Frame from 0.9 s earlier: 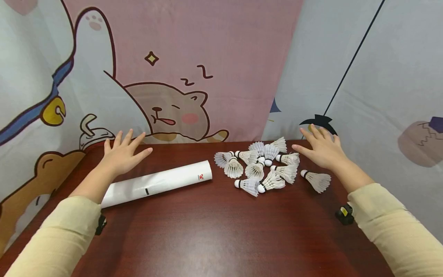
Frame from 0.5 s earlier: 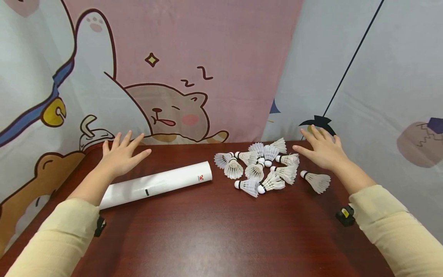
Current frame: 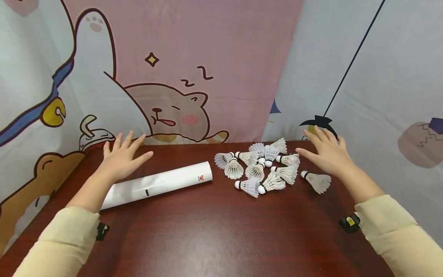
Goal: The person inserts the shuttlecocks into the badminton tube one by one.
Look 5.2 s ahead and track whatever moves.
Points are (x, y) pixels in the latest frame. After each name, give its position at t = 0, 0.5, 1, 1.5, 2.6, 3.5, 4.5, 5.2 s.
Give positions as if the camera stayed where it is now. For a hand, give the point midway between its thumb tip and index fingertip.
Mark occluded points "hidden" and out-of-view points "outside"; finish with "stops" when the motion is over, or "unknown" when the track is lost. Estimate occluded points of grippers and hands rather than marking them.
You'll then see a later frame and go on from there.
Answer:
white badminton tube: (147, 188) (147, 188) (147, 188) (147, 188) (146, 187) (146, 188) (153, 187) (159, 189)
white feather shuttlecock: (272, 183) (272, 183) (272, 183) (272, 183) (272, 184) (273, 184) (271, 176) (258, 168)
left hand: (152, 144) (162, 150) (174, 160) (179, 167) (178, 177) (178, 180) (182, 181) (185, 185)
right hand: (307, 140) (307, 152) (301, 167) (294, 177) (289, 186) (291, 186) (291, 180) (278, 174)

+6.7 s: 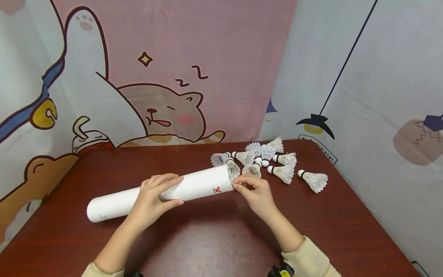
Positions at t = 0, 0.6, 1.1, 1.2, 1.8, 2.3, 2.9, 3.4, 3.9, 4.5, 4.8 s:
bluish-white shuttlecock: (245, 187) (245, 187) (245, 187) (245, 187) (245, 187) (244, 186) (246, 183) (250, 172) (241, 175) (233, 179) (232, 182)
right hand: (238, 186) (238, 188) (258, 175) (260, 175) (260, 184) (256, 188) (259, 183) (266, 174) (259, 178) (242, 186) (237, 185)

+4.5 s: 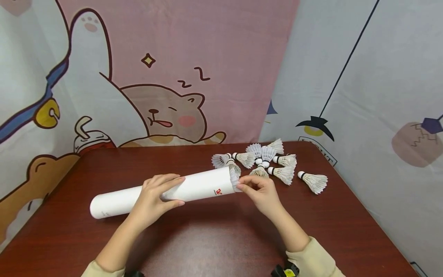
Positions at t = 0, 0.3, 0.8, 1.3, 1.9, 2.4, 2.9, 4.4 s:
right hand: (243, 186) (239, 186) (234, 186) (241, 183) (268, 168) (272, 171) (272, 175) (272, 166)

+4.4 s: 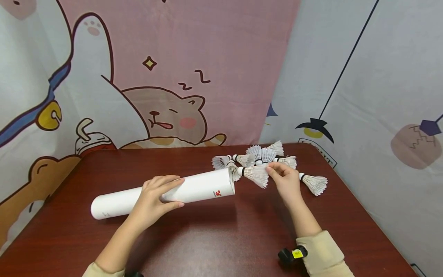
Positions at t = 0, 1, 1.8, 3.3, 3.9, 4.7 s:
white feather shuttlecock: (254, 175) (241, 184) (239, 189) hidden hidden hidden
right hand: (272, 167) (254, 173) (241, 182) (275, 164) (293, 166) (295, 173)

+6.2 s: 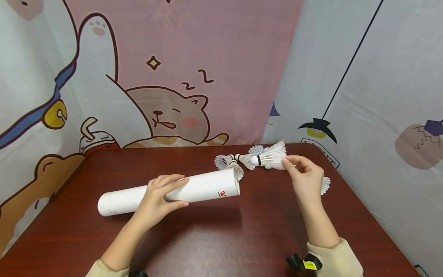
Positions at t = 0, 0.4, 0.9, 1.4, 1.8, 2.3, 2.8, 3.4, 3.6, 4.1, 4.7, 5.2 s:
white feather shuttlecock: (269, 158) (257, 165) (244, 174) (239, 179) hidden hidden hidden hidden hidden hidden hidden hidden
white feather shuttlecock: (325, 185) (325, 185) (325, 185) (325, 185) (325, 185) (325, 185) (325, 185) (325, 185) (325, 185) (325, 185) (325, 185) (315, 182)
right hand: (289, 159) (276, 166) (259, 175) (246, 185) (244, 189) (244, 189) (263, 173) (299, 160) (312, 160) (333, 167) (338, 178) (331, 181)

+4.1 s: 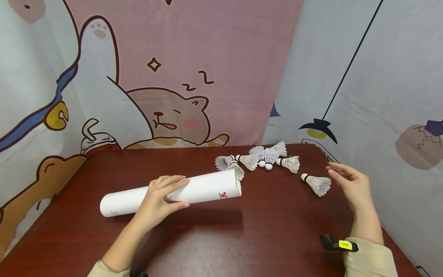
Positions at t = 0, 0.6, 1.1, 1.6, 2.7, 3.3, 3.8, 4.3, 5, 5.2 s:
white feather shuttlecock: (317, 184) (317, 184) (313, 182) (311, 183) (281, 170) (264, 177) (253, 183) (245, 188) (241, 192) (242, 193)
right hand: (334, 168) (338, 178) (331, 181) (328, 179) (303, 164) (286, 168) (271, 173) (257, 178) (245, 184) (244, 185)

